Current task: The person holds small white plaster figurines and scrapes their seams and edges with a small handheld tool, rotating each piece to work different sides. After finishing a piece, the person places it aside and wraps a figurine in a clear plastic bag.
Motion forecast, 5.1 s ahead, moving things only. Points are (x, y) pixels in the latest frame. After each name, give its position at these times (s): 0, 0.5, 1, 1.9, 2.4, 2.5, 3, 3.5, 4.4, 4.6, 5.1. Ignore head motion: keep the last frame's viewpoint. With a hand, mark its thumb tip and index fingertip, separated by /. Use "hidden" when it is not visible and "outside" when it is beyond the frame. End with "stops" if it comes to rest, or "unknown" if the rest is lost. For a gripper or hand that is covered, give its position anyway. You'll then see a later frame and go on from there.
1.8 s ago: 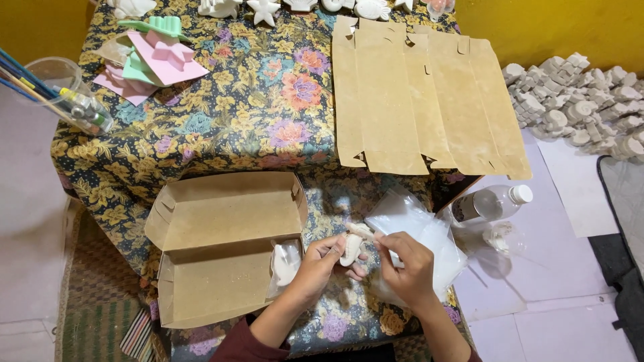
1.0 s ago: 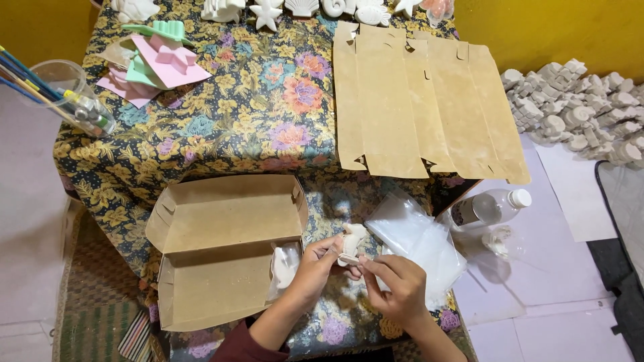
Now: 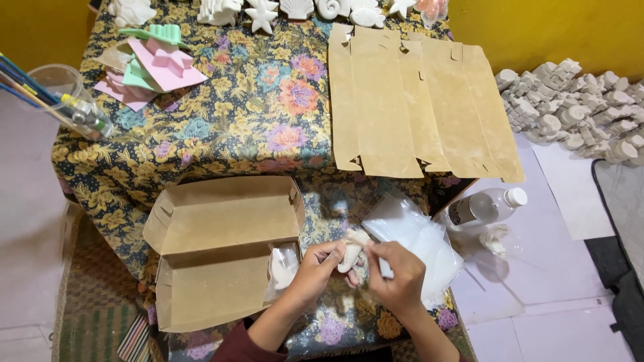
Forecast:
white plaster seahorse figurine: (352, 251) (350, 246) (348, 246) (345, 242) (346, 248) (346, 248) (344, 246) (345, 246) (349, 254) (348, 256) (333, 246)
small thin scraping tool: (366, 244) (365, 241) (362, 246) (366, 249) (376, 241) (373, 244) (374, 243) (367, 254) (389, 244) (387, 253) (375, 265)
left hand: (347, 248)/(364, 247) (343, 242)/(358, 241) (342, 243)/(353, 232) (338, 242)/(340, 224) (337, 241)/(348, 222) (337, 242)/(348, 223) (334, 239)/(345, 219) (334, 239)/(346, 219) (342, 247)/(356, 233) (344, 245)/(353, 243) (330, 250)/(331, 236)
right hand: (369, 251)/(371, 251) (374, 247)/(372, 243) (372, 251)/(369, 249) (376, 258)/(372, 252) (381, 253)/(380, 250) (382, 256)/(380, 249) (380, 255)/(378, 251) (377, 262)/(372, 255) (373, 245)/(371, 226) (361, 258)/(357, 245) (360, 278)/(368, 243)

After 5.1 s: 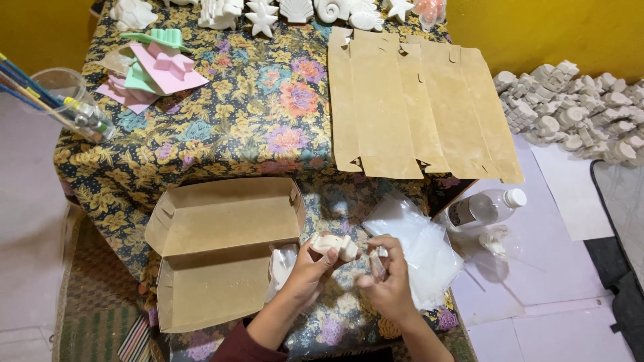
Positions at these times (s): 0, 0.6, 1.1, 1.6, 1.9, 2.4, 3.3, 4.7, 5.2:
white plaster seahorse figurine: (334, 246) (336, 250) (338, 250) (337, 251) (329, 243) (348, 246) (350, 244) (349, 245) (354, 249)
small thin scraping tool: (376, 264) (369, 258) (369, 260) (371, 258) (380, 251) (371, 262) (359, 262) (360, 239) (368, 240)
left hand: (332, 250)/(332, 236) (340, 257)/(338, 242) (337, 254)/(335, 239) (340, 257)/(339, 242) (335, 244)/(335, 235) (357, 260)/(357, 254) (347, 256)/(363, 257) (341, 248)/(354, 255) (347, 249)/(364, 255)
right hand: (362, 278)/(369, 243) (373, 263)/(375, 264) (366, 265)/(370, 267) (376, 264)/(378, 264) (384, 258)/(384, 251) (376, 266)/(380, 265) (367, 262)/(364, 260) (372, 246)/(369, 243) (378, 247)/(367, 235)

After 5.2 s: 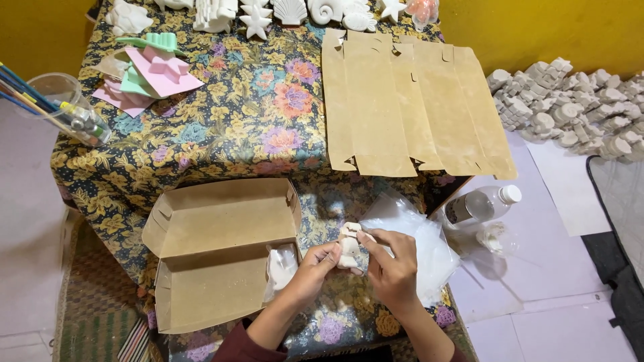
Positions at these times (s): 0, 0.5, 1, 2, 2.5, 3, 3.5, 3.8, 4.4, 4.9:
white plaster seahorse figurine: (349, 246) (339, 246) (336, 253) (334, 250) (330, 236) (353, 244) (368, 258) (348, 256) stops
small thin scraping tool: (364, 237) (375, 238) (355, 247) (355, 246) (348, 227) (359, 232) stops
clear plastic bag: hidden hidden hidden hidden hidden hidden hidden (434, 220) (418, 219) (400, 236)
left hand: (342, 247)/(360, 252) (327, 241)/(347, 223) (323, 237)/(352, 250) (317, 232)/(346, 241) (320, 230)/(334, 215) (345, 246)/(332, 242) (378, 290)/(394, 314) (373, 287)/(385, 298) (422, 257)/(390, 227) (389, 249)/(393, 252)
right hand: (373, 244)/(362, 232) (373, 241)/(374, 230) (359, 253)/(362, 251) (355, 250)/(351, 250) (353, 234)/(350, 223) (370, 258)/(367, 242) (376, 244)/(370, 242) (415, 224)/(415, 209) (422, 235)/(423, 234) (412, 247)/(407, 247)

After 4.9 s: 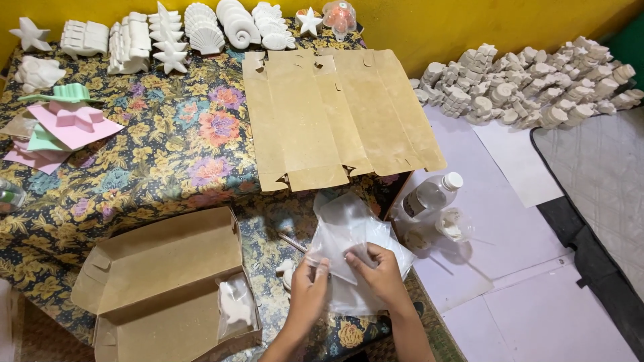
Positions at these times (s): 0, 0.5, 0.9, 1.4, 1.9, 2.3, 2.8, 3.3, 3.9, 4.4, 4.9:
white plaster seahorse figurine: (286, 273) (286, 273) (286, 273) (286, 273) (282, 279) (280, 283) (284, 281) (271, 301) (263, 296) (263, 295) (262, 278)
clear plastic bag: (335, 247) (259, 303) (222, 299) (200, 314) (200, 306) (176, 312) (176, 312) (209, 305) (211, 311) (219, 314) (230, 297)
left hand: (327, 262)/(333, 264) (224, 298)/(243, 282) (108, 318)/(187, 272) (216, 314)/(197, 306) (216, 309)/(185, 293) (190, 305)/(178, 294) (188, 306)/(168, 301) (222, 307)/(232, 295) (241, 319)/(229, 286) (257, 319)/(233, 283) (254, 307)/(231, 281)
right hand: (346, 257)/(344, 258) (330, 259)/(344, 230) (284, 292)/(298, 311) (281, 292)/(280, 279) (250, 302)/(249, 275) (271, 283)/(283, 259) (270, 303)/(278, 275) (261, 312)/(267, 282) (248, 303)/(266, 248) (254, 290)/(251, 266) (277, 286)/(275, 252)

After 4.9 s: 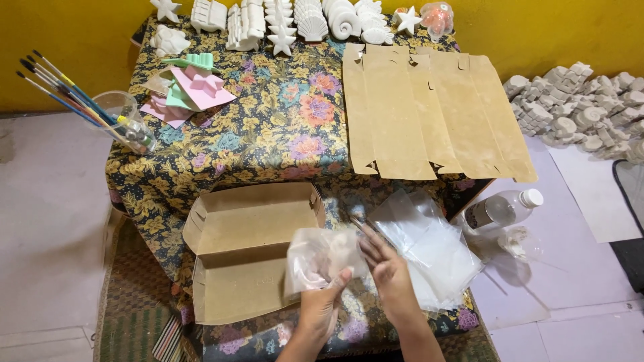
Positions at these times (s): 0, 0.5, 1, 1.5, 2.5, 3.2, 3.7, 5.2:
white plaster seahorse figurine: (343, 251) (355, 246) (339, 248) (335, 258) (332, 259) (329, 267) (332, 263) (367, 268)
clear plastic bag: (324, 260) (340, 253) (340, 243) (348, 241) (346, 258) (349, 278) (360, 244) (351, 265)
left hand: (350, 272)/(321, 248) (328, 274)/(336, 245) (271, 269)/(313, 236) (335, 267)/(327, 249) (327, 266)/(319, 257) (344, 277)/(331, 263) (348, 273)/(328, 253) (314, 248)/(302, 223)
right hand: (370, 259)/(367, 229) (377, 242)/(366, 247) (396, 219)/(391, 229) (372, 271)/(363, 238) (355, 261)/(361, 261) (358, 257)/(345, 268) (356, 267)/(350, 269) (365, 281)/(376, 245)

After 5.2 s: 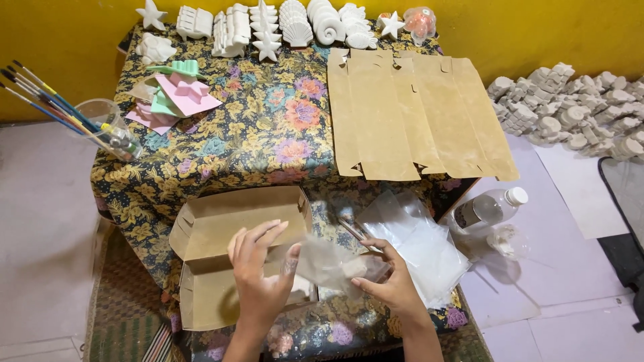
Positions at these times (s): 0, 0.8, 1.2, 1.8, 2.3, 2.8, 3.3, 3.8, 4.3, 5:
white plaster seahorse figurine: (353, 268) (350, 278) (359, 266) (356, 271) (341, 284) (343, 270) (342, 250) stops
clear plastic bag: (337, 266) (334, 273) (337, 271) (329, 273) (311, 249) (370, 236) (348, 237) (337, 231) (345, 252) (341, 249)
left hand: (297, 249)/(285, 225) (325, 255)/(311, 248) (314, 238)/(308, 254) (311, 243)/(313, 237) (272, 197)/(274, 191) (338, 263)/(341, 263) (320, 242)/(326, 240) (330, 253)/(334, 241) (317, 251)/(327, 248) (322, 242)/(310, 224)
right hand: (351, 282)/(362, 246) (353, 292)/(353, 253) (361, 273)/(360, 248) (352, 280)/(353, 268) (349, 266)/(346, 257) (357, 260)/(356, 256) (363, 244)/(367, 244) (353, 250)/(358, 221) (357, 254)/(365, 239) (361, 237)/(362, 217)

